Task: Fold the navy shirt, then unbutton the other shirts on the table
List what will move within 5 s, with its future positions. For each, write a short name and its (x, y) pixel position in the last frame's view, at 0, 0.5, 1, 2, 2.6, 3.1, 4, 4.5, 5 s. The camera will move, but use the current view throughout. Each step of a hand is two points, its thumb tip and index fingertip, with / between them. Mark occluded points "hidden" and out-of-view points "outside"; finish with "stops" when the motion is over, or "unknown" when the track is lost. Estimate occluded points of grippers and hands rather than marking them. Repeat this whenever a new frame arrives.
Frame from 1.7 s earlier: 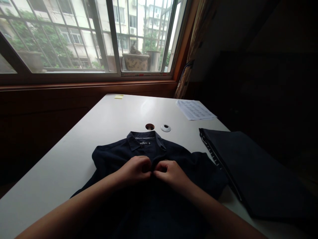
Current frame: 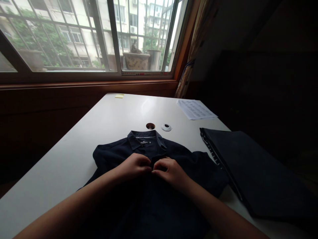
right hand: (153, 172)/(154, 172) (153, 173)/(156, 170) (154, 173)/(152, 151) (157, 174)/(149, 158) (157, 171)/(158, 170) (155, 171)/(157, 170) (156, 171)/(153, 169) stops

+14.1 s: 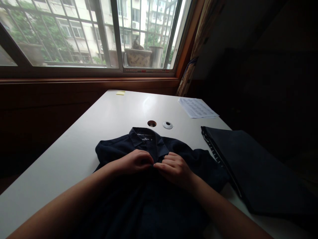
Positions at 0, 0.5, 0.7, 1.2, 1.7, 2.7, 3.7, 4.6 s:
left hand: (152, 166)/(154, 167) (153, 168)/(154, 167) (153, 168)/(154, 167) (154, 167)/(154, 167) (153, 168)/(154, 167) (152, 166)/(152, 166) (151, 162)/(154, 159) (151, 162)/(155, 160)
right hand: (158, 168)/(155, 167) (159, 169)/(156, 170) (160, 168)/(156, 170) (160, 164)/(156, 166) (159, 166)/(157, 166) (159, 167)/(157, 166) (165, 160)/(163, 161) (168, 152)/(167, 158)

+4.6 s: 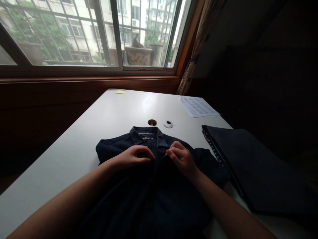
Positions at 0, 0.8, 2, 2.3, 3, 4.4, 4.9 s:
navy collared shirt: (153, 185) (152, 185) (151, 186) (151, 185) (147, 184) (143, 180) (143, 181)
left hand: (152, 161)/(155, 159) (152, 161)/(154, 160) (144, 152)/(147, 151) (141, 149)/(143, 149) (132, 141)/(133, 135) (124, 133)/(123, 134) (124, 133)/(123, 134)
right hand: (169, 151)/(167, 157) (168, 152)/(168, 159) (164, 153)/(164, 155) (162, 162)/(159, 154) (181, 156)/(179, 149) (152, 187)/(144, 180) (146, 207)/(145, 199)

